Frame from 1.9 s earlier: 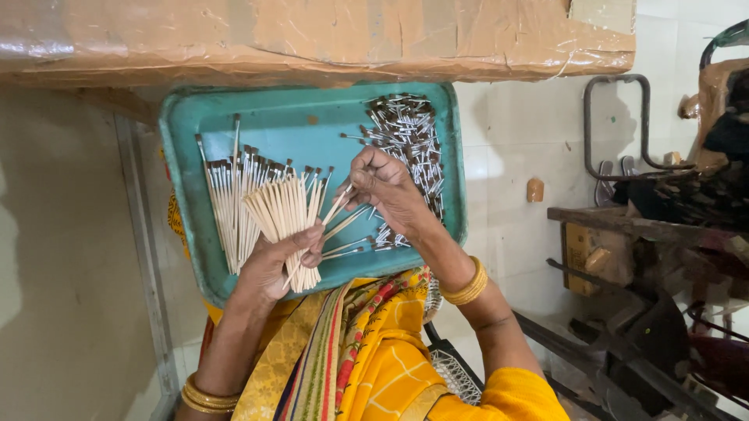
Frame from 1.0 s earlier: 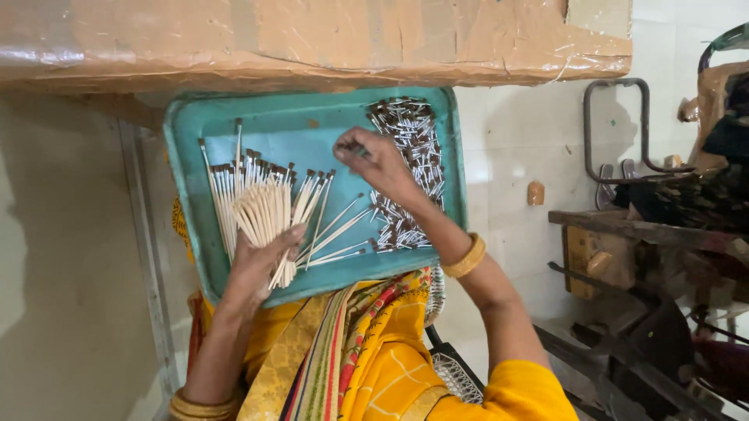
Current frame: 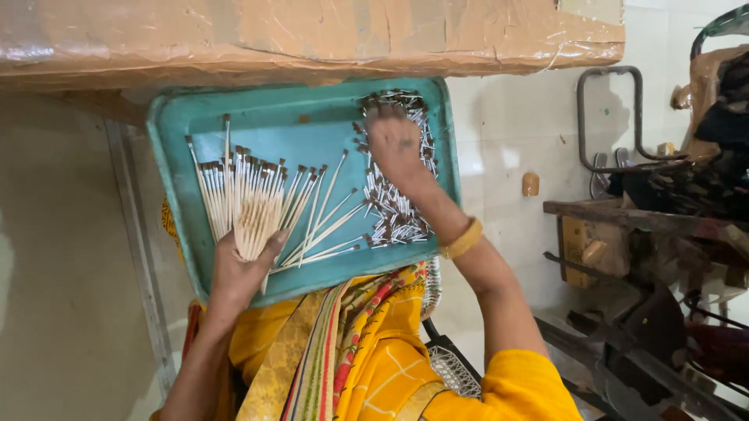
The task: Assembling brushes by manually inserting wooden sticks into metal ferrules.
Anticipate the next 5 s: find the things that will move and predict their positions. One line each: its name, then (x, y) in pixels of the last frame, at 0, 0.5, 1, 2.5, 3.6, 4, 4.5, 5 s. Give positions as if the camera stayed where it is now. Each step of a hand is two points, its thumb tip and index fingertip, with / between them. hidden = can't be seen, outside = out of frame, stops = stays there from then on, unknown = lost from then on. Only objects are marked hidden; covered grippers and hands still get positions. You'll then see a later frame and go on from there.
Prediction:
bundle of wooden sticks: (256, 227) (250, 228) (276, 223) (273, 224) (275, 219) (276, 230) (253, 224) (279, 223)
wooden brush stick: hidden hidden hidden hidden hidden hidden (288, 219) (318, 209)
left hand: (283, 235)/(277, 227) (281, 229)/(274, 221) (301, 225)/(301, 222) (307, 230)/(304, 217) (302, 224)/(305, 213) (290, 241)/(284, 223) (285, 227)/(283, 212) (310, 229)/(302, 216)
right hand: (363, 135)/(371, 130) (354, 123)/(356, 116) (346, 168)/(345, 173) (330, 181)/(334, 184) (343, 169)/(343, 171) (333, 151)/(329, 144) (335, 136)/(338, 137) (332, 178)/(334, 182)

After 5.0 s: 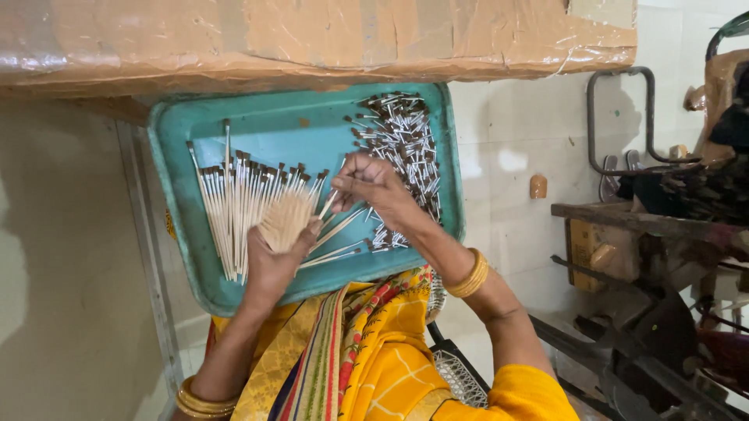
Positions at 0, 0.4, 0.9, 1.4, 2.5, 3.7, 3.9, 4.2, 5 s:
bundle of wooden sticks: (286, 223) (274, 226) (259, 230) (270, 224) (264, 226) (267, 232) (268, 228) (264, 226) (302, 231)
wooden brush stick: hidden hidden hidden hidden hidden hidden hidden (303, 219) (325, 209)
left hand: (316, 230)/(308, 217) (308, 229)/(306, 220) (283, 241)/(279, 229) (299, 228)/(302, 218) (296, 226)/(292, 213) (288, 240)/(283, 232) (290, 235)/(288, 228) (299, 232)/(294, 221) (310, 236)/(308, 218)
right hand: (338, 180)/(340, 183) (336, 181)/(339, 183) (360, 133)/(355, 120) (343, 165)/(341, 167) (348, 142)/(352, 135) (378, 147)/(366, 130) (372, 132)/(370, 120) (370, 130)/(368, 119) (340, 169)/(341, 176)

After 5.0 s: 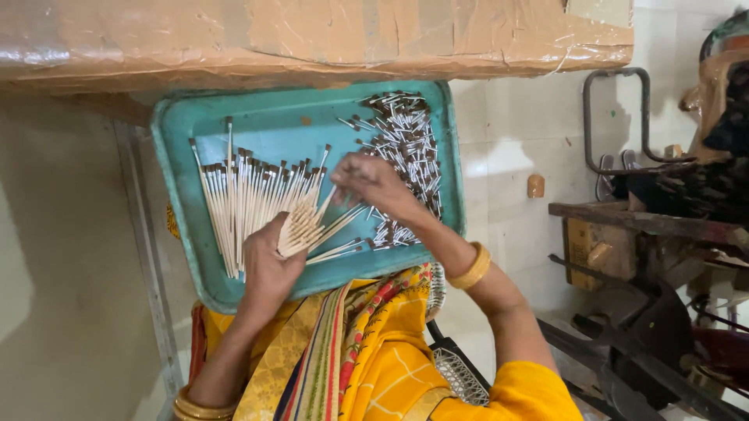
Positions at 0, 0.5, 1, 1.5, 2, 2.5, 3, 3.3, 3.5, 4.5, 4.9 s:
bundle of wooden sticks: (300, 230) (250, 228) (275, 225) (262, 234) (268, 227) (275, 226) (254, 233) (253, 228) (272, 223) (305, 234) (260, 224)
left hand: (308, 236)/(306, 218) (278, 229)/(276, 223) (303, 228)/(305, 219) (286, 241)/(281, 229) (303, 231)/(299, 222) (313, 231)/(306, 220) (277, 244)/(275, 235) (286, 231)/(281, 212) (302, 225)/(302, 215) (289, 250)/(289, 228) (286, 231)/(275, 214)
right hand: (338, 169)/(339, 175) (331, 135)/(337, 132) (342, 174)/(342, 178) (359, 141)/(357, 124) (340, 164)/(342, 163) (336, 182)/(342, 185) (368, 130)/(367, 117) (351, 137)/(349, 130) (346, 163)/(346, 165) (382, 133)/(367, 119) (368, 132)/(370, 121)

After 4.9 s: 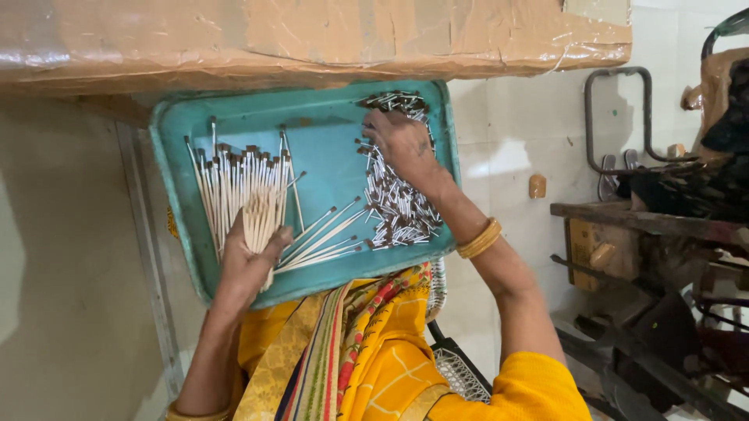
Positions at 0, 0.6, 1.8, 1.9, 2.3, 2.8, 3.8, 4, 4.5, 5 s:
bundle of wooden sticks: (261, 226) (282, 226) (266, 227) (265, 228) (281, 225) (293, 221) (276, 224) (285, 226) (286, 229) (269, 225)
wooden brush stick: hidden hidden hidden hidden (313, 217) (329, 217) hidden hidden hidden hidden
wooden brush stick: hidden hidden hidden hidden hidden hidden (312, 218) (321, 218) (331, 220) hidden
left hand: (287, 232)/(275, 216) (311, 230)/(317, 220) (289, 233)/(291, 223) (292, 235)/(293, 222) (308, 227)/(309, 218) (322, 224)/(320, 217) (308, 226)/(309, 219) (314, 225)/(316, 218) (321, 232)/(320, 225) (293, 231)/(292, 226)
right hand: (367, 133)/(370, 123) (362, 170)/(357, 173) (372, 123)/(368, 114) (373, 124)/(369, 116) (374, 137)/(372, 126) (360, 170)/(362, 171) (348, 164)/(348, 163) (355, 165)/(354, 171) (352, 185)/(355, 187) (364, 139)/(355, 121)

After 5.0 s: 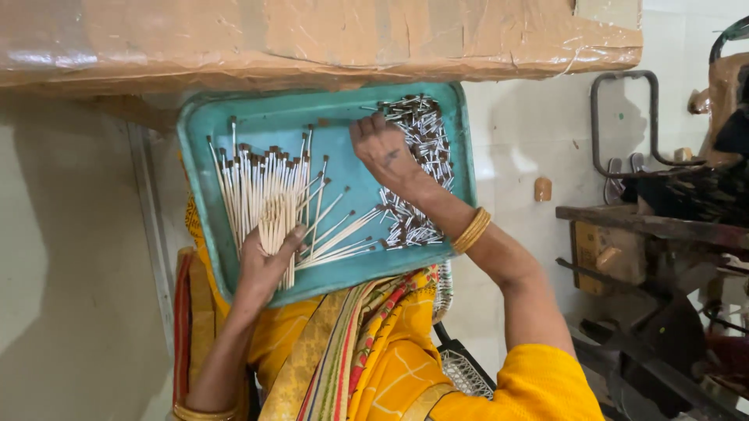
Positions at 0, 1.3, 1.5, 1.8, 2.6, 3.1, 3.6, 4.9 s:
bundle of wooden sticks: (276, 226) (278, 234) (271, 232) (284, 229) (296, 230) (290, 231) (276, 229) (270, 239)
left hand: (300, 232)/(299, 227) (298, 238)/(289, 222) (298, 237)/(291, 221) (313, 229)/(318, 217) (324, 231)/(327, 224) (297, 234)/(293, 215) (296, 235)/(295, 224) (290, 245)/(284, 235)
right hand: (371, 142)/(362, 124) (351, 133)/(351, 124) (348, 133)/(348, 127) (353, 166)/(351, 168) (354, 182)/(356, 180) (323, 222)/(324, 214) (366, 119)/(361, 109) (366, 146)/(361, 136)

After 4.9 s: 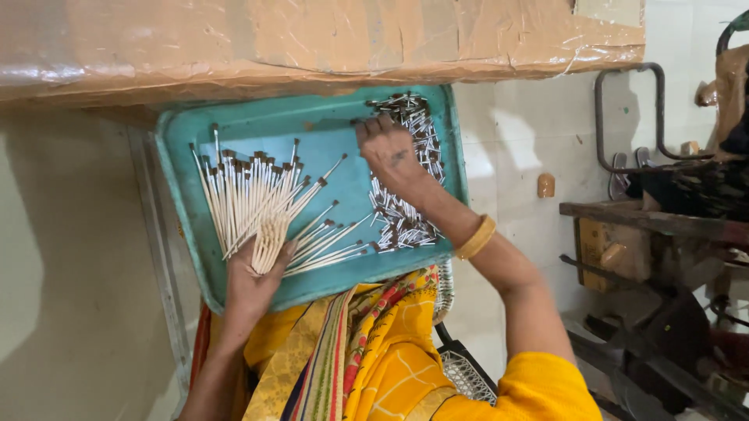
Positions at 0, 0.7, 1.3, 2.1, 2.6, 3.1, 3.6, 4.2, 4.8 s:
bundle of wooden sticks: (269, 242) (284, 231) (284, 242) (279, 230) (274, 232) (294, 239) (269, 230) (287, 227) (291, 232)
wooden brush stick: hidden (323, 223) (325, 207) hidden hidden hidden hidden hidden hidden
wooden brush stick: hidden hidden hidden hidden hidden hidden (299, 223) (335, 221) (336, 225)
left hand: (289, 248)/(284, 237) (310, 235)/(314, 224) (297, 249)/(296, 238) (311, 236)/(315, 225) (314, 239)/(314, 231) (303, 246)/(301, 229) (302, 236)/(304, 220) (323, 237)/(327, 224) (321, 239)/(326, 230)
right hand: (365, 146)/(360, 136) (354, 174)/(353, 177) (349, 157)/(353, 147) (353, 175)/(353, 178) (341, 187)/(344, 188) (359, 157)/(357, 150) (361, 140)/(363, 123) (357, 175)/(358, 180) (360, 182)/(362, 185)

